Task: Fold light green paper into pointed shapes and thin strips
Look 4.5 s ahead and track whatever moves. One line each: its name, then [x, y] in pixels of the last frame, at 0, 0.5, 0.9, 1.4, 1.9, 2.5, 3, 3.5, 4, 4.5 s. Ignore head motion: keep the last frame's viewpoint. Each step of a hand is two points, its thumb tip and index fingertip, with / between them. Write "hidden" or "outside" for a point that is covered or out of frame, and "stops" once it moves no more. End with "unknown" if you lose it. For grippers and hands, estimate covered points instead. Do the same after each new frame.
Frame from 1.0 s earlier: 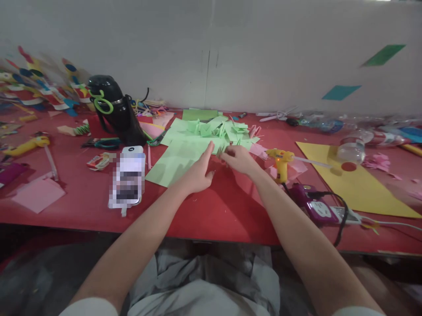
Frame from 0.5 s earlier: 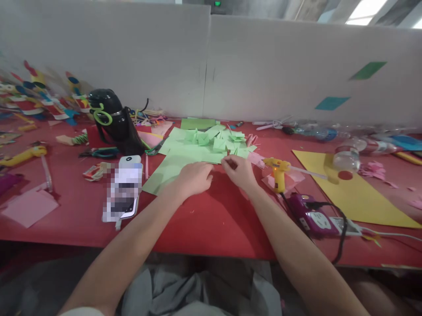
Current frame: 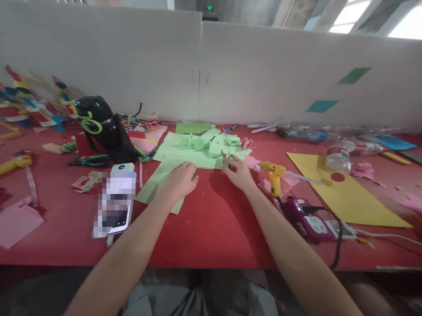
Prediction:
light green paper sheet: [162, 183] [162, 183] [163, 182] [205, 154] [211, 178] [201, 177] [211, 174] [201, 166] [197, 156] [209, 165]
left hand: [196, 176]/[196, 172] [200, 177]/[200, 173] [197, 178]/[191, 173] [196, 160]/[196, 163] [203, 165]/[195, 155] unknown
right hand: [223, 166]/[222, 160] [224, 161]/[227, 150] [223, 166]/[224, 154] [215, 168]/[214, 158] [224, 164]/[221, 164] [217, 167]/[209, 170] [236, 152]/[217, 157] [214, 178]/[206, 169] [211, 173]/[203, 171] [213, 169]/[215, 162]

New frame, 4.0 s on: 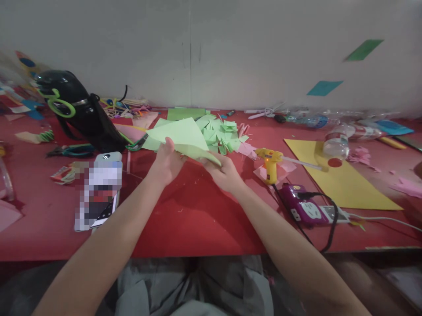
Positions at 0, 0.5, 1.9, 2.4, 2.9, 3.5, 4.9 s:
light green paper sheet: [186, 140] [199, 151] [201, 163] stops
left hand: [172, 134]/[187, 127] [191, 144]/[187, 133] [197, 150]/[188, 139] [177, 134]/[171, 132] [176, 134]/[170, 131] [173, 132]/[164, 129] [190, 144]/[181, 136]
right hand: [202, 159]/[194, 158] [204, 156]/[207, 148] [211, 148]/[212, 147] [210, 150]/[211, 148] [211, 150]/[211, 149] [211, 154]/[211, 145] [210, 151]/[210, 151]

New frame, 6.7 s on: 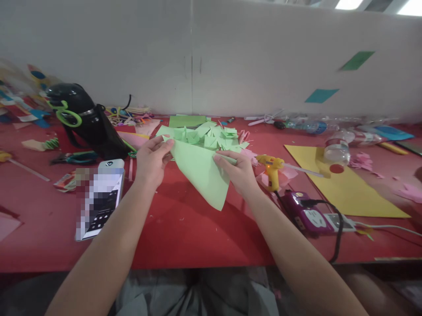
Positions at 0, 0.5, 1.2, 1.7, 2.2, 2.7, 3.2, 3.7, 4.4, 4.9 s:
light green paper sheet: [203, 171] [203, 176] [195, 194] [194, 195] [193, 194] [193, 194] [192, 195] [193, 196] [198, 182] [203, 171]
left hand: [175, 140]/[169, 137] [177, 142]/[169, 137] [182, 147]/[176, 143] [179, 146]/[173, 143] [178, 145]/[172, 142] [175, 142]/[172, 143] [174, 141]/[172, 145] [173, 142]/[169, 143] [199, 163]/[195, 161] [200, 164]/[196, 165]
right hand: [215, 156]/[213, 156] [212, 158]/[213, 161] [201, 180]/[214, 187] [201, 182]/[212, 188] [201, 182]/[211, 188] [200, 183]/[209, 189] [200, 183]/[208, 189] [200, 184]/[208, 189] [206, 177]/[217, 182] [212, 166]/[222, 172]

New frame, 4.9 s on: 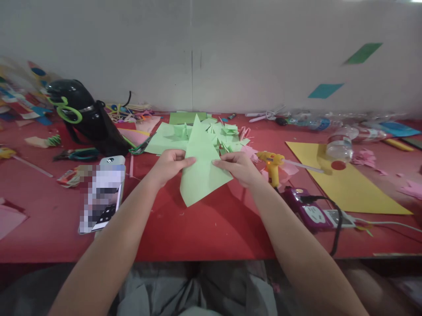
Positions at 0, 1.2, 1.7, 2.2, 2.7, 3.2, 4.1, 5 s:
light green paper sheet: [202, 167] [204, 162] [201, 171] [198, 174] [195, 179] [193, 182] [190, 190] [189, 208]
left hand: [200, 160]/[195, 161] [197, 159]/[193, 163] [197, 157]/[186, 166] [195, 154]/[191, 152] [187, 150]/[185, 149] [183, 146]/[182, 154] [178, 142]/[178, 148] [205, 161]/[199, 149]
right hand: [211, 162]/[222, 168] [214, 159]/[228, 166] [212, 165]/[221, 170] [210, 168]/[221, 172] [206, 171]/[217, 176] [204, 174]/[216, 177] [200, 179]/[208, 184] [209, 157]/[208, 161]

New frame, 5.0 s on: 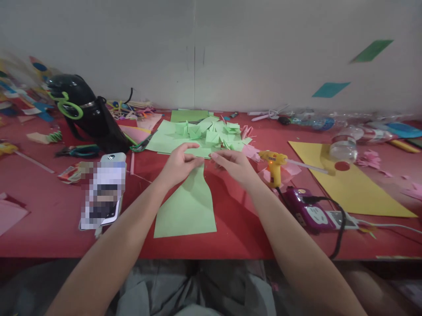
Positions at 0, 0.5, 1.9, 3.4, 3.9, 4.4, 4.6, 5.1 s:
light green paper sheet: [189, 206] [189, 207] [223, 182] [199, 189] [194, 184] [195, 187] [194, 188] [190, 182]
left hand: [207, 160]/[200, 148] [212, 167]/[210, 169] [201, 176]/[199, 180] [195, 169]/[196, 173] [190, 167]/[190, 171] [191, 169]/[193, 172] [192, 168]/[193, 172] [187, 163]/[187, 168]
right hand: [210, 155]/[209, 159] [211, 160]/[213, 166] [252, 136]/[251, 142] [225, 167]/[225, 170] [227, 160]/[225, 163] [223, 168]/[223, 171] [226, 169]/[225, 172] [232, 163]/[232, 167]

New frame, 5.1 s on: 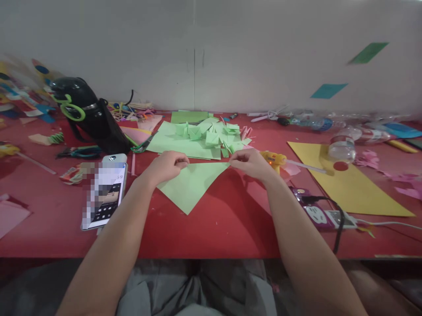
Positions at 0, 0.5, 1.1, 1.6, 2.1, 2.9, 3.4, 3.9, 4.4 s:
light green paper sheet: [191, 183] [198, 154] [196, 159] [207, 159] [210, 156] [212, 184] [200, 152] [206, 161] [207, 168]
left hand: [187, 164]/[187, 168] [182, 147]/[182, 147] [189, 146]/[187, 144] [200, 156]/[196, 151] [191, 148]/[188, 145] [207, 169]/[204, 170] [194, 148]/[192, 151] [184, 135]/[204, 146] [184, 133]/[204, 148]
right hand: [232, 164]/[232, 168] [226, 148]/[225, 161] [217, 154]/[221, 140] [229, 145]/[230, 137] [220, 154]/[218, 150] [222, 166]/[217, 169] [226, 149]/[226, 156] [223, 148]/[223, 150] [220, 150]/[221, 147]

